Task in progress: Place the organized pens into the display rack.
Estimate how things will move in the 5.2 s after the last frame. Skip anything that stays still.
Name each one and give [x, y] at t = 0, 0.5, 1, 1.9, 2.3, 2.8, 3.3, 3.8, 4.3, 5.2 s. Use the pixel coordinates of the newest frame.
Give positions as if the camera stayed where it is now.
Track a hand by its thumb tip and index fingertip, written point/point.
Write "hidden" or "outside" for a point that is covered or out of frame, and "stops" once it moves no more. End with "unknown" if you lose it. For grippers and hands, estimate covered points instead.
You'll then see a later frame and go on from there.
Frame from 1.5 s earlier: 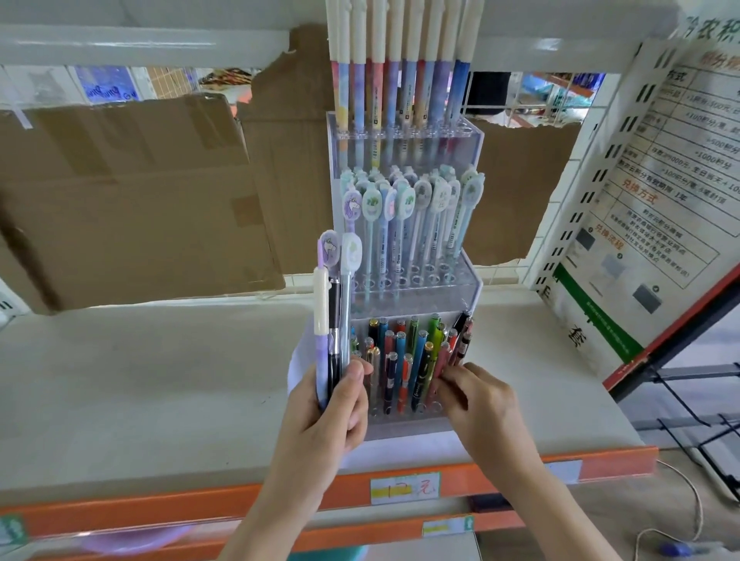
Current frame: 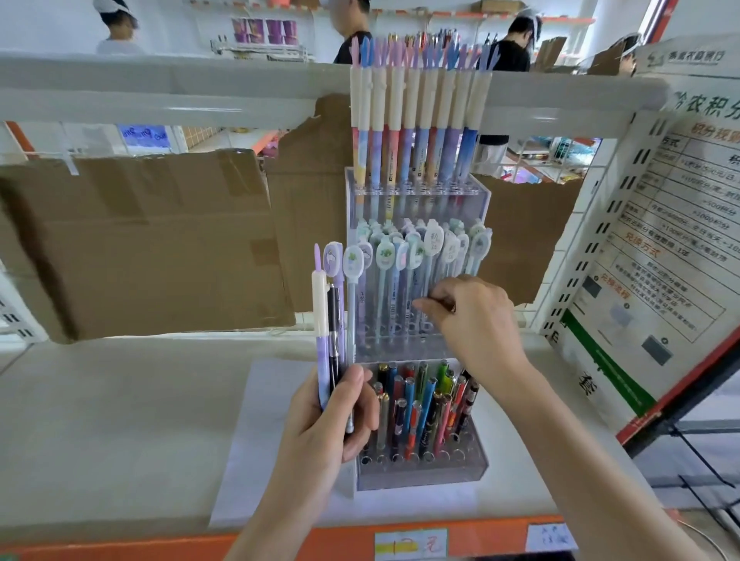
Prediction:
cream and purple bunny-ear pen: [321, 335] [323, 340] [353, 346] [329, 349] [329, 348] [347, 350] [338, 351] [343, 351] [344, 350] [360, 350]
pale blue oval-top pen: [351, 315] [352, 322] [424, 316] [447, 287] stops
purple oval-top pen: [339, 303] [340, 311] [398, 318] [375, 317] [372, 318] [478, 280] [458, 278] [473, 276] [469, 275] [471, 287]
black pen with silver trim: [333, 341] [334, 348] [365, 352] [343, 355] [343, 357] [359, 356] [351, 358] [356, 358] [357, 358] [386, 360]
black pen with gold trim: hidden hidden [374, 332] [352, 337] [352, 337] [370, 338] [361, 334] hidden hidden [373, 353]
left hand: [359, 369]/[370, 390] [359, 377]/[374, 402] [385, 388]/[396, 414] [370, 388]/[387, 404] [365, 388]/[389, 408] [388, 379]/[383, 406] [379, 381]/[384, 406] [379, 391]/[387, 408] [380, 384]/[388, 407] [390, 381]/[404, 408]
right hand: [412, 294]/[424, 303] [412, 304]/[427, 306] [393, 344]/[397, 372] [438, 293]/[441, 300] [442, 304]/[441, 299] [455, 308]/[445, 311] [459, 299]/[455, 302] [455, 297]/[459, 297] [458, 292]/[457, 295] [425, 352]/[423, 365]

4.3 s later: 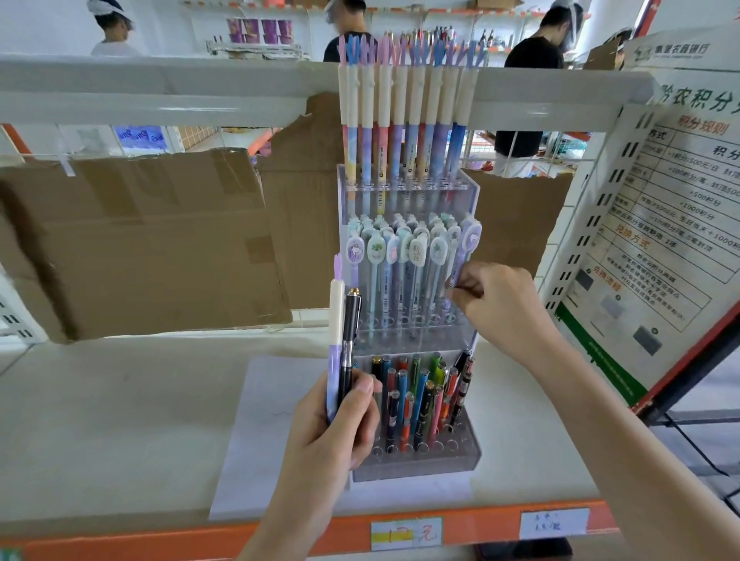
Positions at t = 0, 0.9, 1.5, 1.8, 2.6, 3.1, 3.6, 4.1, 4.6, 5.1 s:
cream and purple bunny-ear pen: [335, 342] [351, 342] [357, 363] [357, 360] [378, 364] [379, 361] [378, 359] [381, 361] [415, 351] [452, 214]
black pen with silver trim: [348, 349] [376, 351] [473, 378] [454, 407] stops
black pen with gold trim: hidden [364, 345] [369, 360] [371, 360] [400, 361] [502, 384] [471, 403] stops
left hand: [371, 375]/[379, 397] [380, 372]/[395, 398] [370, 380]/[392, 399] [373, 387]/[366, 426] [387, 403]/[390, 421] [376, 384]/[401, 414] [373, 395]/[401, 412] [378, 389]/[404, 417] [408, 386]/[431, 439] [402, 278]/[396, 320]
right hand: [449, 285]/[448, 289] [415, 343]/[413, 355] [465, 383]/[474, 395] [450, 418]/[453, 418] [460, 415]/[459, 422] [494, 384]/[505, 396] [463, 415]/[480, 421] [463, 418]/[479, 424] [406, 382]/[398, 381] [426, 241]/[427, 252]

